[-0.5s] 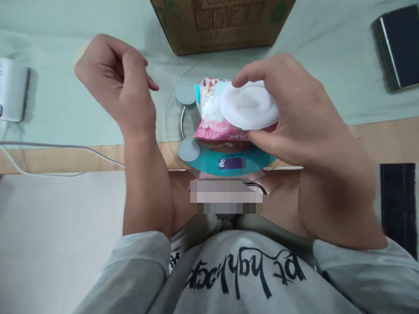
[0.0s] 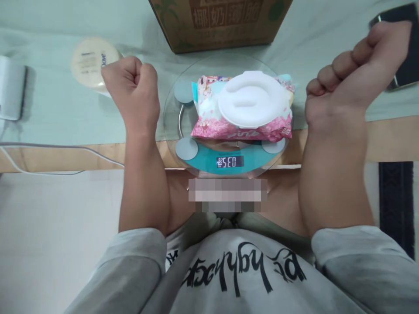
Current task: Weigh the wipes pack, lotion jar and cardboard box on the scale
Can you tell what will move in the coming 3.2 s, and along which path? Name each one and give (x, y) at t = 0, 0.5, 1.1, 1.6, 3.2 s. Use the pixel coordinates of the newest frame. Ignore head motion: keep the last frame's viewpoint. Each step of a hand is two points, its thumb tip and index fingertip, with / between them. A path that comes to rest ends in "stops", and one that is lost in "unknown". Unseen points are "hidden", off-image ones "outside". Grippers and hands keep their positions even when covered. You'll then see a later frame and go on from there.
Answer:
pink wet wipes pack with white lid: (244, 107) (244, 107) (244, 107) (244, 107) (350, 70)
left hand: (155, 67)/(120, 85) (161, 70)/(126, 85) (152, 74)/(128, 82) (153, 74)/(131, 88) unknown
right hand: (361, 47)/(369, 63) outside/(384, 57) (404, 20)/(378, 58) (299, 25)/(317, 20) (326, 53)/outside

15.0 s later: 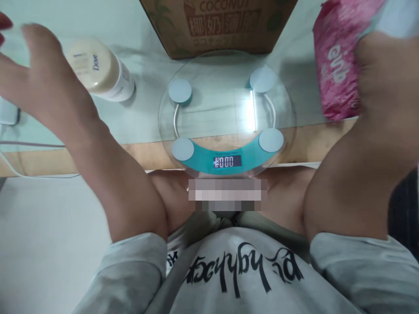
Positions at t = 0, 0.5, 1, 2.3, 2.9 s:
cream Dove lotion jar: (98, 70) (123, 67) (182, 60) (229, 97) (229, 97)

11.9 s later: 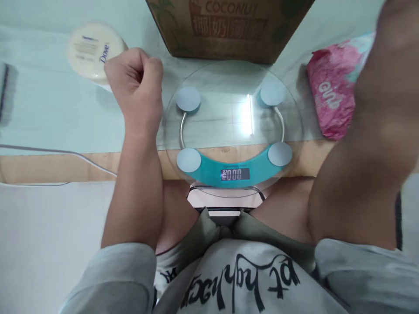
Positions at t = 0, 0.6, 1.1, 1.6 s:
pink wet wipes pack with white lid: (344, 80) (359, 80) (258, 103) (247, 118)
left hand: (153, 67)/(143, 89) (143, 55)/(131, 80) (136, 65)/(129, 90) (148, 78)/(142, 100)

